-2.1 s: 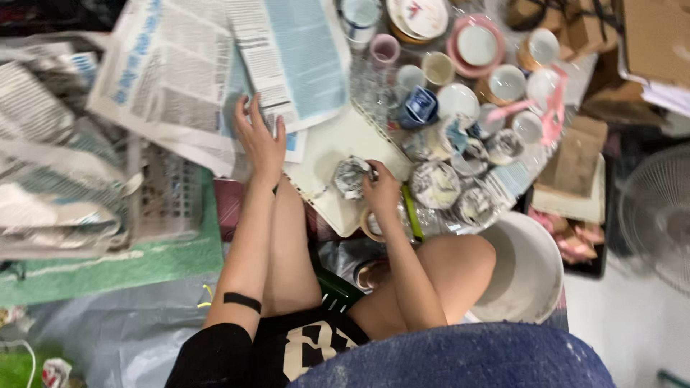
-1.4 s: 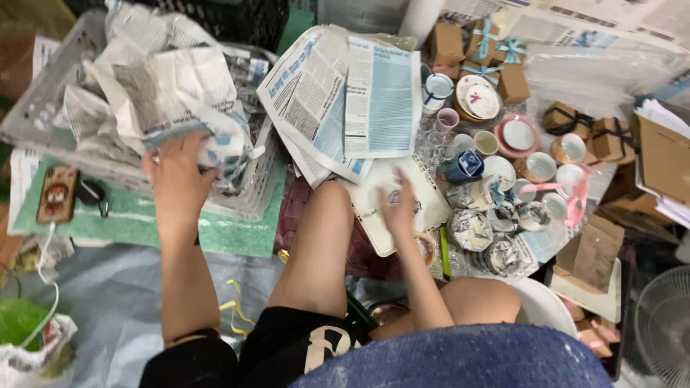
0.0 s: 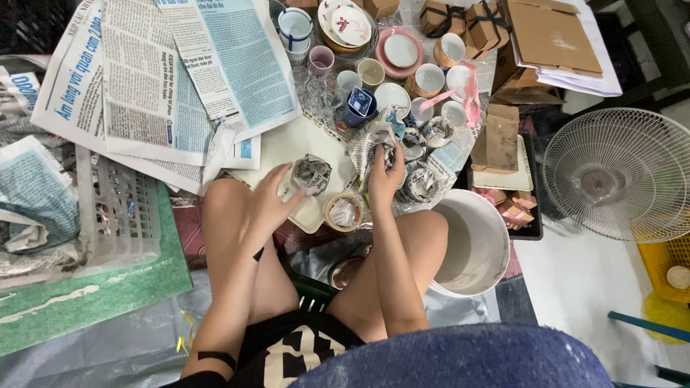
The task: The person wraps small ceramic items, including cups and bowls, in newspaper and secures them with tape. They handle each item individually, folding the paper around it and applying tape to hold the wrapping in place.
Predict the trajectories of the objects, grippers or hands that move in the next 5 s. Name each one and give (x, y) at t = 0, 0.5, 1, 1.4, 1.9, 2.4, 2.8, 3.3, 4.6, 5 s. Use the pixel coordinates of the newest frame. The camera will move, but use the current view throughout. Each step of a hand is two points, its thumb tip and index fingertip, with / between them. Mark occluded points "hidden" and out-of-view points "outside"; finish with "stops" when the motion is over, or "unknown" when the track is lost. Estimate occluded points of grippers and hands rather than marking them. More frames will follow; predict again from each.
newspaper-wrapped small cup: (310, 175) (330, 186) (319, 188) (317, 189) (315, 195) (311, 191) (325, 186) (319, 183) stops
crumpled newspaper piece: (373, 149) (370, 176) (334, 176) (315, 189) (334, 173) (301, 177) (325, 183) (320, 180) stops
left hand: (305, 191)/(288, 162) (337, 200)/(327, 166) (337, 204)/(319, 165) (324, 205)/(310, 165) (326, 204)/(317, 183) (322, 205)/(313, 179) (318, 201)/(321, 186) (317, 185)/(322, 174) (315, 192)/(312, 194) (319, 212)/(312, 157)
right hand: (376, 148)/(380, 140) (372, 160)/(379, 158) (344, 170)/(352, 160) (316, 189)/(322, 180) (347, 168)/(355, 166) (317, 186)/(319, 180) (344, 179)/(346, 172) (327, 183)/(322, 164) (321, 208)/(321, 175) (320, 209)/(320, 179)

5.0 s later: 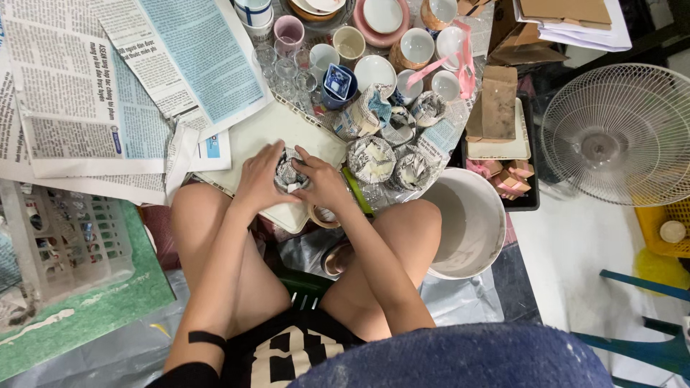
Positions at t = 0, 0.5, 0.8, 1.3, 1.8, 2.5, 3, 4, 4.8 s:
newspaper-wrapped small cup: (290, 172) (302, 175) (307, 177) (304, 173) (300, 172) (311, 177) (443, 120) (414, 122) (414, 122)
crumpled newspaper piece: (290, 171) (302, 174) (307, 176) (304, 172) (300, 170) (312, 176) (443, 119) (414, 121) (414, 121)
small white saucer: (374, 74) (374, 74) (374, 74) (374, 74) (374, 74) (374, 74) (374, 74) (374, 74) (406, 84)
left hand: (297, 202)/(280, 142) (304, 201)/(294, 155) (308, 200)/(300, 155) (302, 197)/(300, 188) (309, 195)/(303, 185) (320, 197)/(294, 158) (320, 186)/(307, 159) (317, 188)/(310, 171) (319, 185)/(313, 169)
right hand: (298, 197)/(293, 164) (306, 168)/(305, 154) (306, 166)/(311, 159) (311, 162)/(315, 157) (307, 167)/(304, 155) (312, 174)/(317, 156) (444, 129)/(456, 124) (432, 97)/(438, 87) (425, 88)/(433, 86)

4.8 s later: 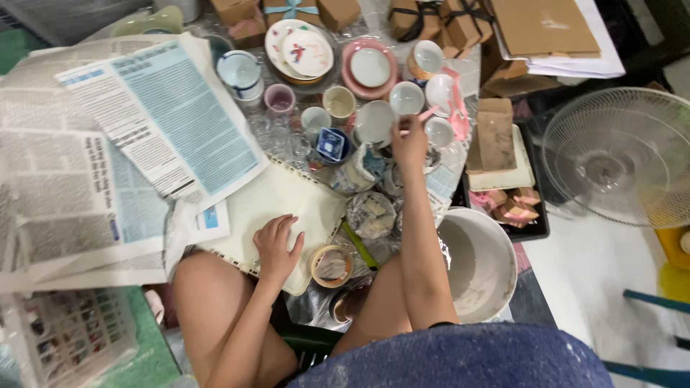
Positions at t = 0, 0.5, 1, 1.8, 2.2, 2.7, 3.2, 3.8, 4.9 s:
small white saucer: (375, 123) (398, 132) (333, 180) (331, 186) (303, 198) (266, 221) (262, 219) hidden hidden
newspaper sheet with blue panel: (170, 116) (177, 105) outside (264, 232) (258, 231) (260, 230) (267, 218) (261, 212) (259, 213)
left hand: (302, 234)/(294, 219) (179, 166)/(124, 153) (18, 154)/(21, 141) (243, 236)/(262, 234) (220, 250)/(206, 243) (215, 255)/(216, 243) (248, 240)/(248, 230) (259, 213)/(246, 203) (269, 237)/(264, 216)
right hand: (395, 123)/(403, 120) (419, 146)/(418, 147) (356, 186)/(357, 181) (353, 184)/(351, 182) (326, 197)/(327, 193) (279, 235)/(278, 222) (287, 235)/(277, 218) (268, 258)/(263, 227) (286, 224)/(287, 207)

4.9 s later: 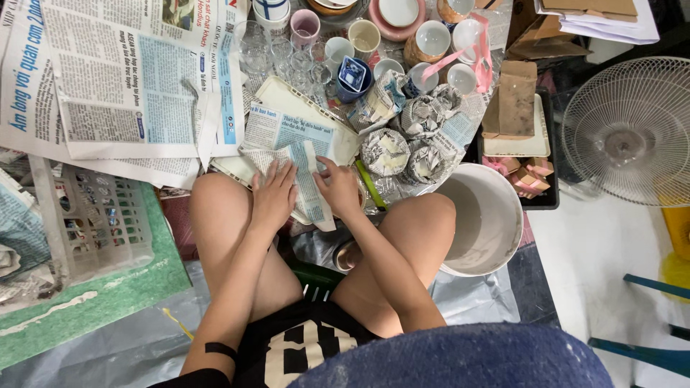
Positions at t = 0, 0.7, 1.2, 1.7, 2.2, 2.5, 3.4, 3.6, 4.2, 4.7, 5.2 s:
left hand: (295, 187)/(293, 166) (307, 186)/(297, 159) (301, 182)/(300, 159) (308, 185)/(300, 158) (308, 190)/(303, 159) (309, 190)/(303, 157) (309, 191)/(287, 147) (308, 193)/(295, 159) (300, 188)/(301, 170) (300, 186)/(296, 167) (297, 187)/(292, 162)
right hand: (315, 176)/(318, 159) (337, 209)/(342, 174) (335, 178)/(338, 160) (316, 149)/(330, 136) (320, 147)/(333, 140) (312, 149)/(321, 140) (297, 164)/(293, 162) (301, 164)/(295, 153) (298, 149)/(300, 151) (299, 157)/(299, 145) (300, 161)/(301, 147)

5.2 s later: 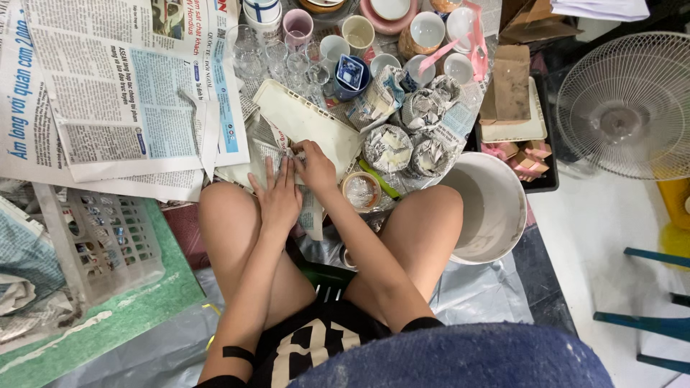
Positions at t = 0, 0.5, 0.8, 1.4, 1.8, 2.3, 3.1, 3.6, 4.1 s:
newspaper sheet with blue panel: (282, 165) (286, 164) (285, 164) (284, 162) (279, 161) (275, 157) (274, 151) (273, 157) (285, 156)
left hand: (295, 187)/(288, 162) (294, 186)/(290, 163) (293, 183)/(291, 161) (289, 185)/(292, 169) (298, 195)/(292, 179) (288, 191)/(278, 183) (303, 197)/(290, 178) (296, 189)/(294, 183) (284, 195)/(290, 170)
right hand: (296, 161)/(296, 146) (321, 204)/(306, 187) (316, 213)/(310, 206) (301, 171)/(302, 165) (290, 166)/(289, 162) (289, 167)/(289, 162) (292, 166)/(287, 155) (295, 169)/(292, 156) (320, 188)/(313, 180)

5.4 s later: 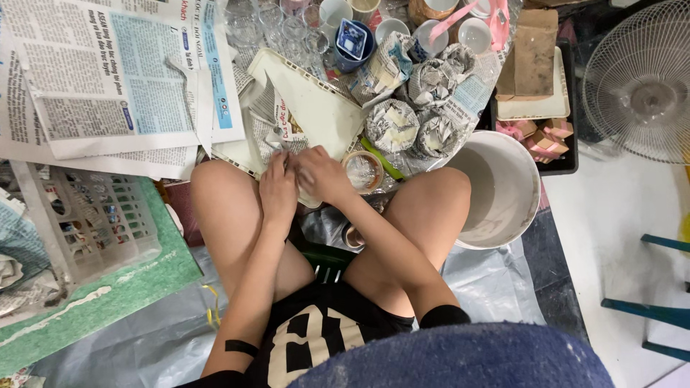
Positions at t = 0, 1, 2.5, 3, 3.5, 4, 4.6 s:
newspaper sheet with blue panel: (280, 135) (283, 141) (284, 152) stops
left hand: (291, 170)/(290, 157) (285, 179)/(283, 172) (287, 179)/(290, 163) (294, 184)/(294, 172) (293, 177)/(288, 177) (293, 176)/(280, 163) (290, 173)/(281, 167)
right hand: (302, 177)/(294, 161) (307, 159)/(307, 142) (307, 162)/(320, 144) (303, 155)/(303, 148) (303, 182)/(303, 154) (295, 186)/(299, 150) (294, 191)/(300, 146)

